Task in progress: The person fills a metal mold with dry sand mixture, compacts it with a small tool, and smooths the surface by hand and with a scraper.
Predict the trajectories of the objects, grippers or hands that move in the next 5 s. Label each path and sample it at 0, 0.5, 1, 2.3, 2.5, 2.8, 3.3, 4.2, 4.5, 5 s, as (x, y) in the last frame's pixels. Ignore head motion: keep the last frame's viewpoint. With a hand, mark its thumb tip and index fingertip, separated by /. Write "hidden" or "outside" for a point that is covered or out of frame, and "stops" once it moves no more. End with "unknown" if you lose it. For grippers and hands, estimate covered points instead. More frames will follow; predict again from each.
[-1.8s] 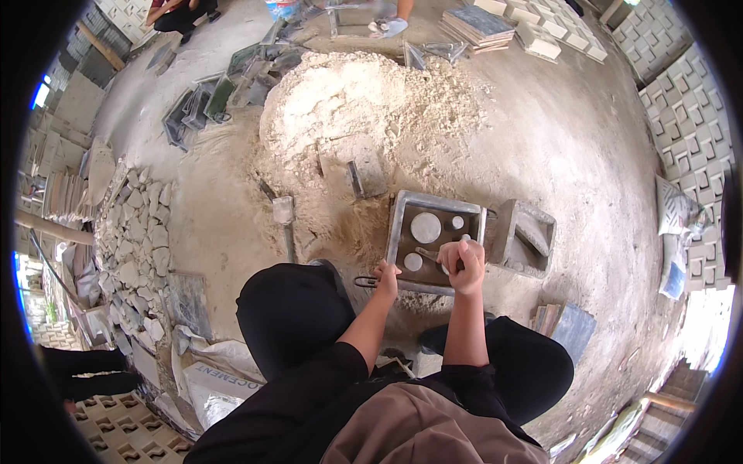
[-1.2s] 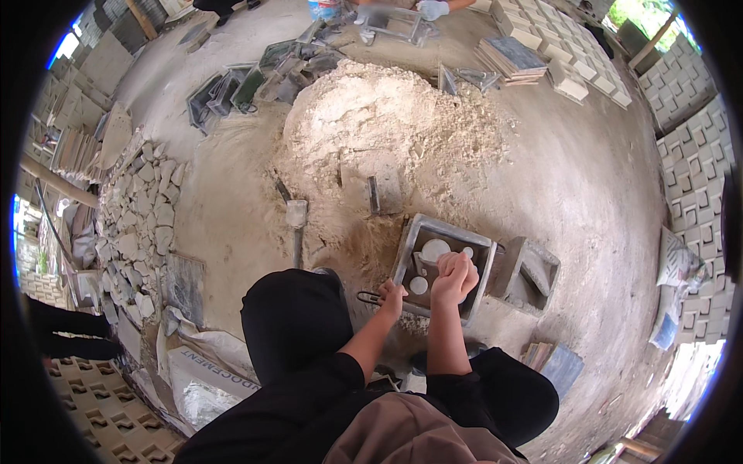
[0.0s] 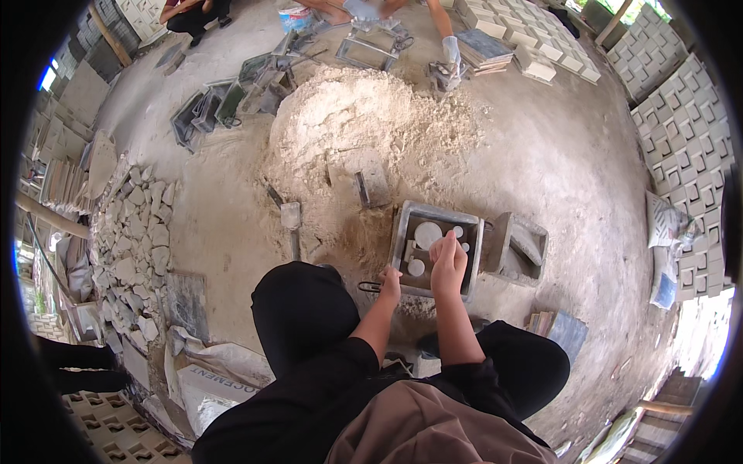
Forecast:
small metal hammer-like tamping tool: (421, 254) (421, 265) (406, 275) (415, 275) (424, 278) (414, 273) (419, 274) (415, 250) (417, 247) (420, 236)
right hand: (452, 233)/(441, 257) (444, 254)/(436, 279) (430, 255)/(426, 281) (434, 275)/(431, 296) (438, 277)/(438, 293) (438, 264)/(430, 287) (454, 260)/(444, 272) (450, 218)/(438, 240) (451, 213)/(437, 235) (448, 206)/(437, 230)

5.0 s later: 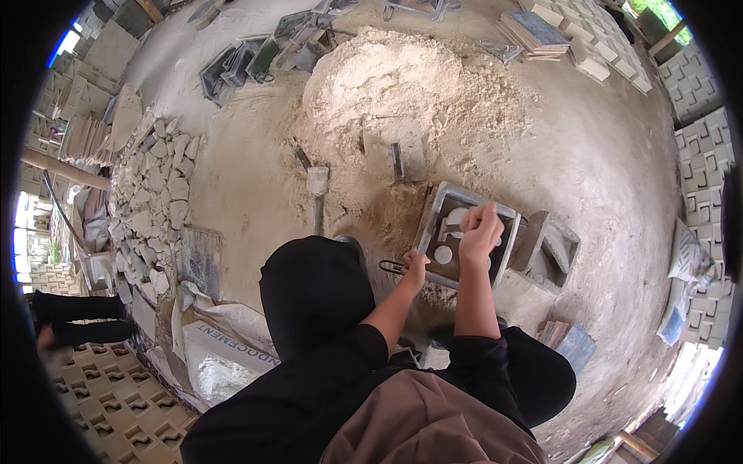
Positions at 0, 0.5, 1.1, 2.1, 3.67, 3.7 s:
small metal hammer-like tamping tool: (453, 230) (450, 234) (460, 253) (455, 213) (459, 202) (458, 201)
right hand: (488, 202)/(472, 226) (484, 197)/(476, 227) (483, 256)/(486, 268) (487, 176)/(480, 201) (481, 199)/(470, 207) (478, 197)/(468, 206)

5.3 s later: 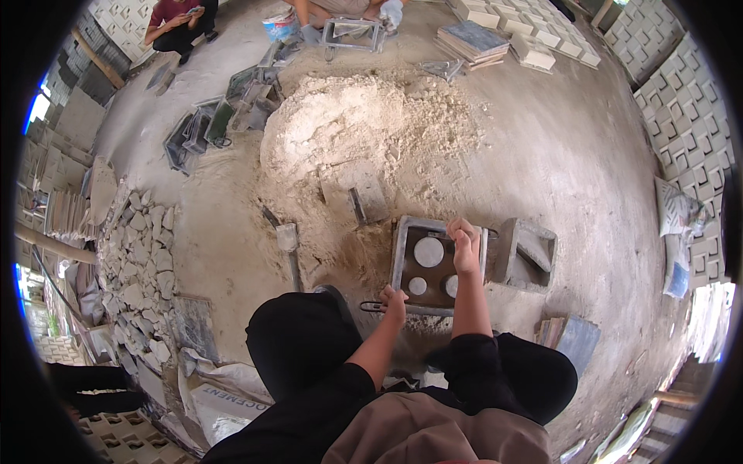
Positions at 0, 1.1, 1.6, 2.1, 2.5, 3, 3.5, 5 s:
small metal hammer-like tamping tool: (443, 237) hidden (470, 230) (482, 233) (476, 230) (462, 227) (453, 232) (451, 229)
left hand: (406, 297)/(394, 292) (390, 290)/(385, 292) (378, 283)/(377, 288) (379, 281)/(380, 286) stops
right hand: (459, 230)/(458, 238) (453, 211)/(449, 224) (501, 231)/(491, 246) (519, 230)/(507, 245) (507, 222)/(493, 238) (484, 207)/(482, 228) (470, 219)/(472, 232) (477, 209)/(474, 234)

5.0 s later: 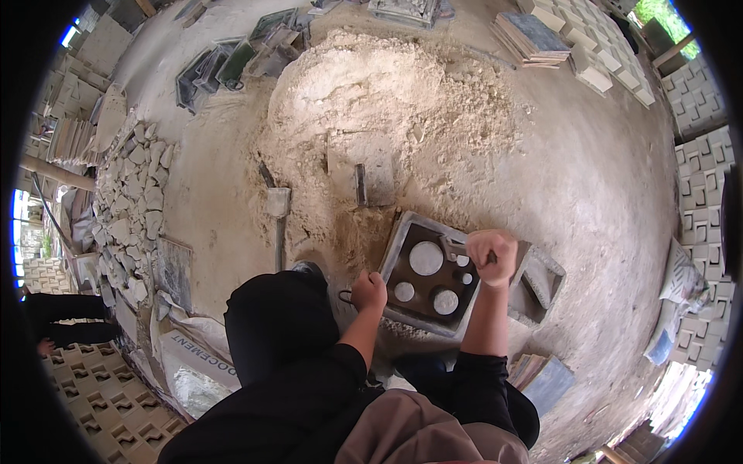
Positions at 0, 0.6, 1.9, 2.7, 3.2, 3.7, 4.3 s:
small metal hammer-like tamping tool: (460, 247) (456, 242) (460, 242) (463, 248) (441, 237) (432, 236) (459, 249)
right hand: (496, 235)/(484, 260) (507, 213)/(494, 247) (488, 235)/(482, 245) (483, 252)/(480, 267) (455, 231)/(460, 244) (453, 236)/(454, 251) (480, 253)/(480, 267)

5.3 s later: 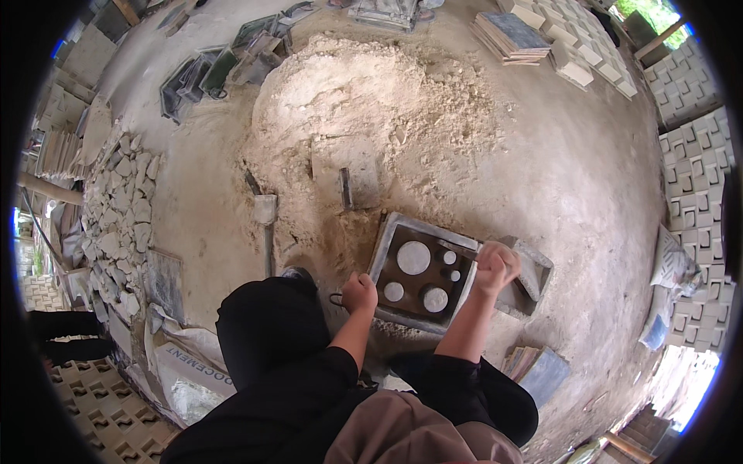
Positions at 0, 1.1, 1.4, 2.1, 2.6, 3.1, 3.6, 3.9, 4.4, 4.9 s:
small metal hammer-like tamping tool: (466, 253) (482, 264) (478, 270) (476, 266) (480, 265) (478, 265) (463, 274) (461, 271) (472, 265) (482, 265)
right hand: (496, 254)/(490, 267) (540, 256)/(522, 274) (530, 258)/(514, 276) (523, 265)/(501, 277) (524, 254)/(506, 267) (511, 251)/(508, 266) (496, 259)/(488, 280) (493, 252)/(486, 272) (514, 257)/(507, 276) (510, 252)/(507, 267)

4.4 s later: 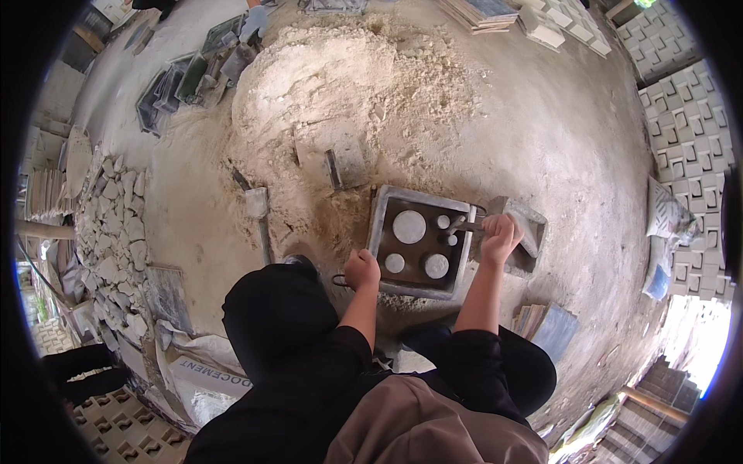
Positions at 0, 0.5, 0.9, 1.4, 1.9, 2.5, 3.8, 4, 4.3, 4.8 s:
small metal hammer-like tamping tool: (469, 226) (479, 225) (469, 235) (472, 224) (470, 220) (475, 234) (467, 257) (467, 269) (514, 272) (527, 237)
right hand: (509, 214)/(504, 234) (504, 209)/(504, 225) (485, 220)/(481, 233) (492, 200)/(491, 217) (488, 204)/(484, 218) (498, 223)/(495, 237) (489, 247)/(487, 251) (489, 252)/(485, 261) (573, 256)/(566, 278) (574, 261)/(564, 270)

